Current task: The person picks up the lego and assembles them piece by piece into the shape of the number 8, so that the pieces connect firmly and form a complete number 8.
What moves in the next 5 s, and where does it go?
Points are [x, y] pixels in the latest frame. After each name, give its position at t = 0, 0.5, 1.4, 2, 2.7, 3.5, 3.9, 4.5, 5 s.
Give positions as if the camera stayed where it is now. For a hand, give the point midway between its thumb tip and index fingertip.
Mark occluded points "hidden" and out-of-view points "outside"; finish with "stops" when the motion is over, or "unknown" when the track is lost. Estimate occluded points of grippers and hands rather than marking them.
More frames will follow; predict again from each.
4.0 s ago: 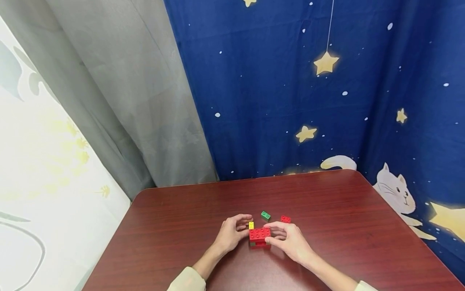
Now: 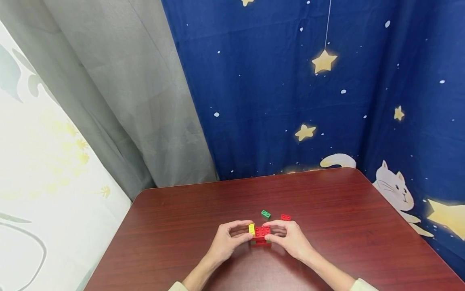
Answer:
right hand: [260, 232] [260, 232] [273, 216] [276, 216] [267, 214] stops

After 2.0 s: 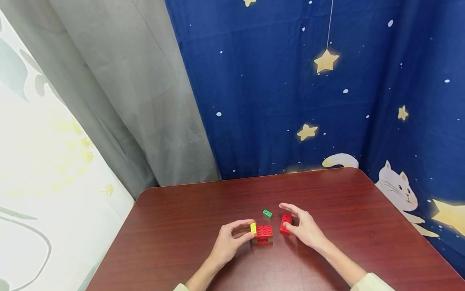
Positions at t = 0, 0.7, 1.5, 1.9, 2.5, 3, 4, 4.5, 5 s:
small green lego brick: [267, 213] [267, 213] [267, 213] [267, 214] [269, 215] [271, 213] [271, 215] [270, 223] [270, 227]
right hand: [278, 215] [269, 213] [263, 213] [263, 214] [264, 214] [265, 214] [265, 217] [264, 224] [264, 228]

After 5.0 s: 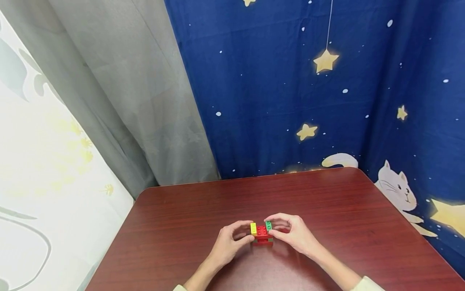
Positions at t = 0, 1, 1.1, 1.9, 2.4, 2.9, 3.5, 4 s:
right hand: [263, 227] [263, 228] [263, 228] [263, 230] [263, 230] [262, 232] [263, 229] [276, 225]

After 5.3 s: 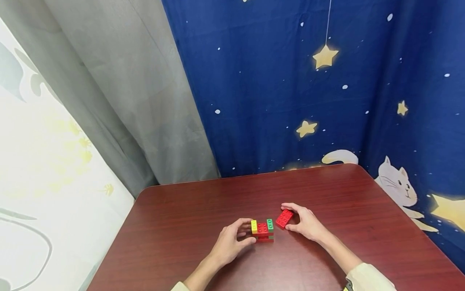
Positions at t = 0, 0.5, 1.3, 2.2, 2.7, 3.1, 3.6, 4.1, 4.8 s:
large red lego brick: [284, 218] [282, 221] [283, 219] [269, 214] [263, 219] stops
right hand: [280, 217] [282, 219] [283, 218] [270, 215] [264, 219] [263, 221] stops

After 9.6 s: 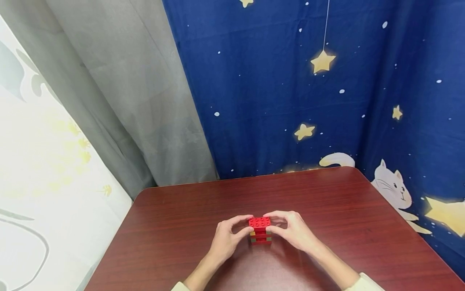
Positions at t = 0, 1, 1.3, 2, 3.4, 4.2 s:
small yellow lego brick: [252, 234] [252, 234] [252, 234] [252, 233] [252, 227] [251, 224]
small green lego brick: hidden hidden hidden [268, 233] [268, 226] [267, 222]

